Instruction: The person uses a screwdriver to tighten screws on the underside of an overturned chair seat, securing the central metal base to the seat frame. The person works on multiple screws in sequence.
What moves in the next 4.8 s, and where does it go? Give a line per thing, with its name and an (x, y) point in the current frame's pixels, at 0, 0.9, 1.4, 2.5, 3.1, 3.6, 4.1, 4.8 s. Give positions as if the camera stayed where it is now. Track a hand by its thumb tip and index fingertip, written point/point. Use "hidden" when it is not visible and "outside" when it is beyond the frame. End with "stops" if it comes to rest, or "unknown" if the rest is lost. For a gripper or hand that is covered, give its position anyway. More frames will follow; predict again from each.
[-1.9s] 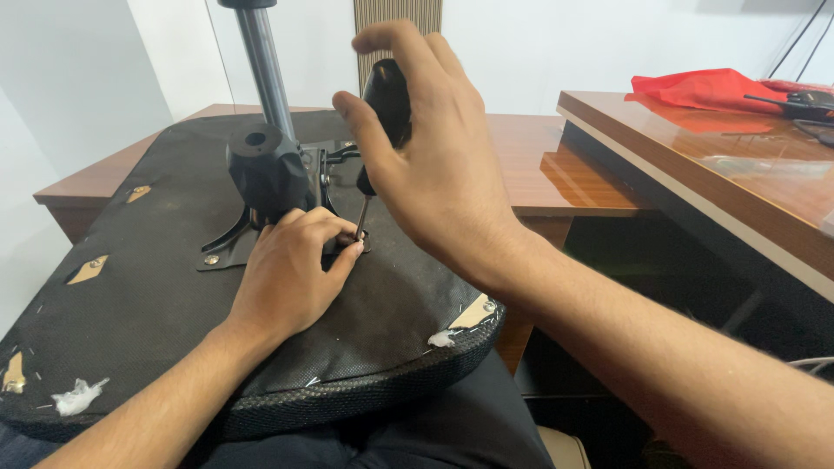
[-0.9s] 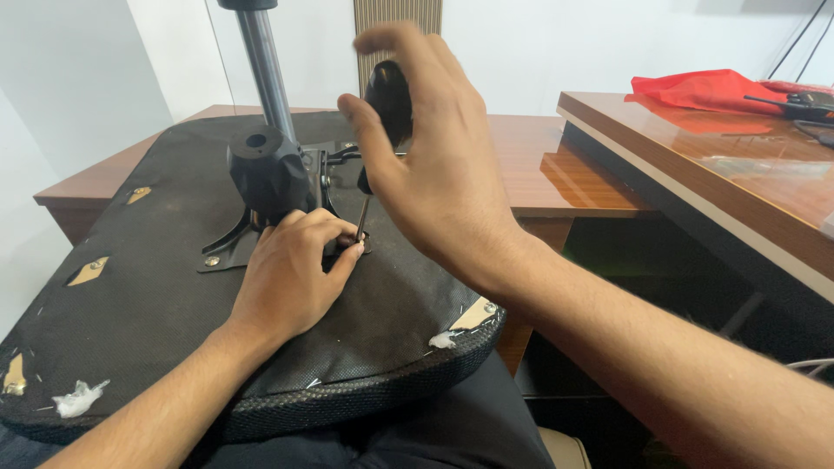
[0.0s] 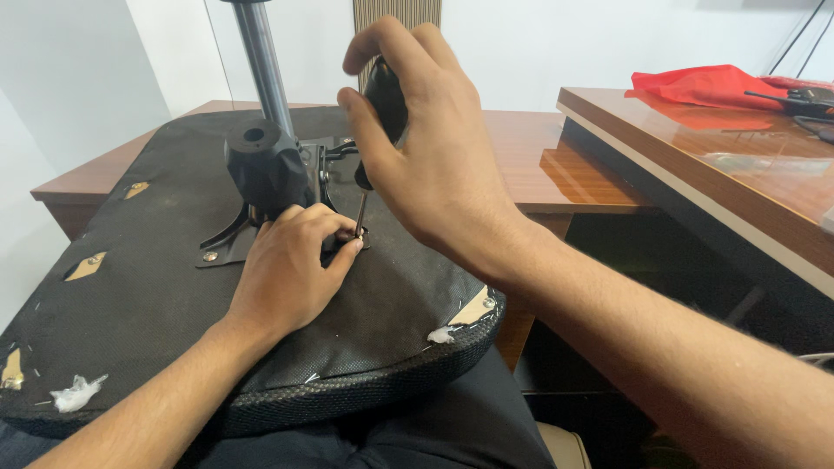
right hand: (353, 94)/(361, 71) (339, 83)/(363, 78) (364, 98)/(371, 84) (340, 93)/(365, 97) (374, 93)/(382, 57) (349, 94)/(369, 87) (368, 114)/(370, 71) (352, 96)/(377, 67)

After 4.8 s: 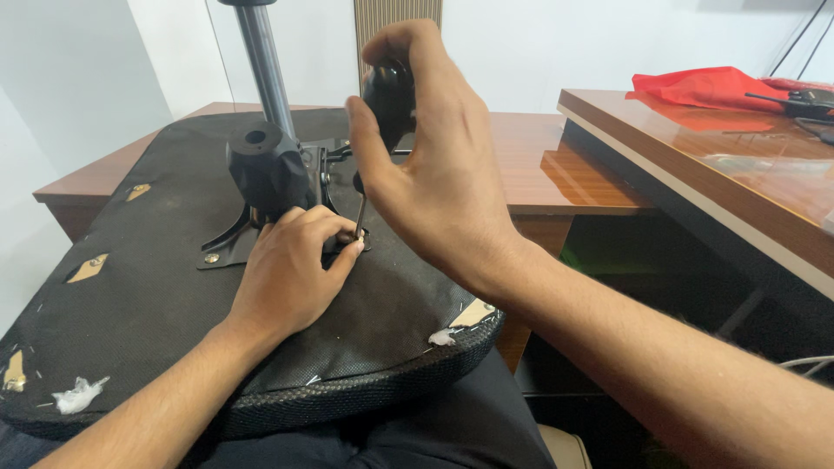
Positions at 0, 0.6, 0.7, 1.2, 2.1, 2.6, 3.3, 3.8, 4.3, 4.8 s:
black-handled screwdriver: (377, 141) (384, 149) (386, 149) (392, 151) (387, 143) (385, 144) (385, 146) (377, 143) (381, 149) (378, 143)
right hand: (352, 99)/(377, 70) (353, 106)/(373, 102) (353, 103)/(372, 83) (365, 111)/(372, 93) (366, 101)/(376, 68) (354, 93)/(372, 78) (363, 103)/(375, 92) (359, 115)/(380, 53) (358, 115)/(370, 96) (353, 110)/(373, 57)

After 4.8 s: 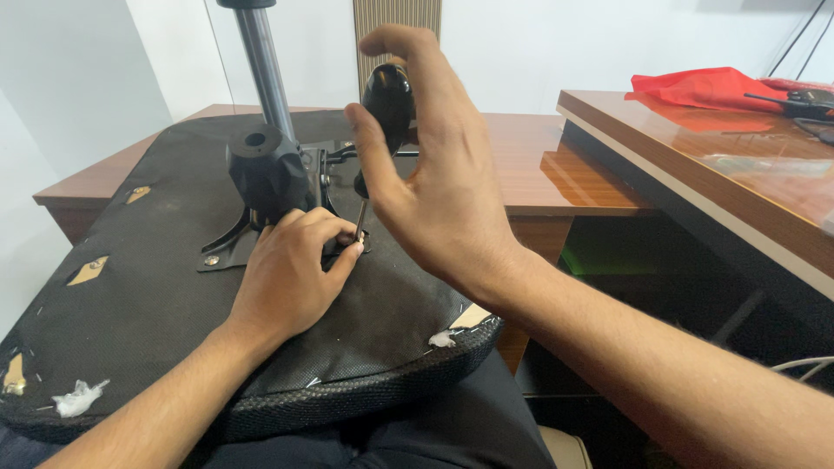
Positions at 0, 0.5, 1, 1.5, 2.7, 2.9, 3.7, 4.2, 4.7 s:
black-handled screwdriver: (378, 143) (387, 146) (379, 142) (392, 146) (395, 156) (396, 157) (444, 210) (448, 230) (438, 286)
left hand: (360, 250)/(352, 239) (359, 248)/(351, 236) (360, 247)/(351, 235) (360, 246)/(351, 236) (357, 242)/(364, 232) (360, 243)/(363, 235) (360, 242)/(358, 240) (357, 242)/(368, 236) (361, 243)/(360, 233)
right hand: (353, 111)/(372, 57) (347, 96)/(370, 82) (366, 116)/(383, 50) (351, 92)/(373, 82) (378, 136)/(406, 88) (393, 135)/(405, 96) (507, 162)/(483, 191) (502, 171)/(468, 204) (374, 252)/(369, 241)

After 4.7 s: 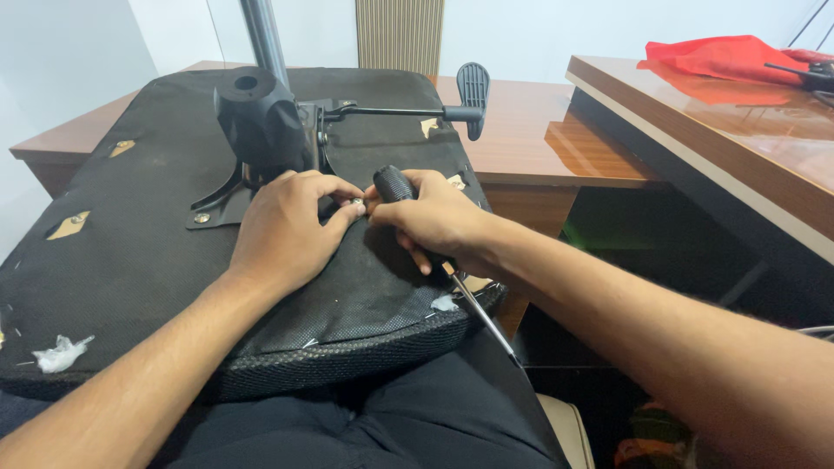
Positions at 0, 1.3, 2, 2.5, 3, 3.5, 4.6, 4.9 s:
right hand: (372, 218)/(366, 207) (383, 237)/(359, 202) (386, 226)/(369, 197) (385, 228)/(367, 201) (378, 227)/(364, 202) (382, 228)/(367, 201) (381, 232)/(364, 204) (379, 235)/(361, 207)

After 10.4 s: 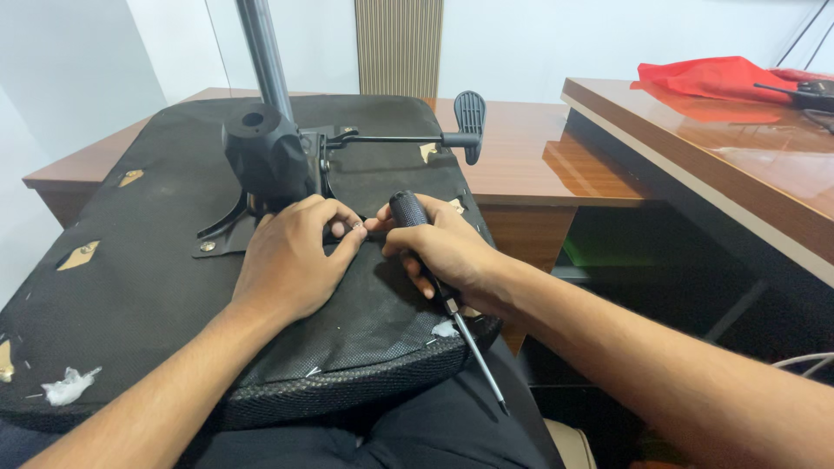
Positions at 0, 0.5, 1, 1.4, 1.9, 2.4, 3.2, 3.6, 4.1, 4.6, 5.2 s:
black-handled screwdriver: (440, 288) (443, 288) (441, 287) (441, 286) (441, 288) (442, 284) (410, 100) (405, 116) (393, 122) (381, 127) (382, 129)
left hand: (361, 232)/(351, 233) (352, 229)/(346, 231) (356, 232)/(357, 225) (360, 230)/(350, 230) (356, 230)/(347, 231) (355, 229)/(362, 220) (363, 234)/(351, 230) (364, 234)/(352, 231) (363, 230)/(360, 214) (360, 229)/(359, 222) (360, 230)/(361, 223)
right hand: (388, 247)/(375, 229) (387, 247)/(375, 227) (388, 245)/(375, 226) (386, 243)/(374, 224) (387, 246)/(375, 226) (389, 232)/(379, 228) (390, 59)/outside (381, 86)/(424, 25) (368, 97)/(409, 19) (378, 126)/(399, 22) (359, 102)/(381, 25)

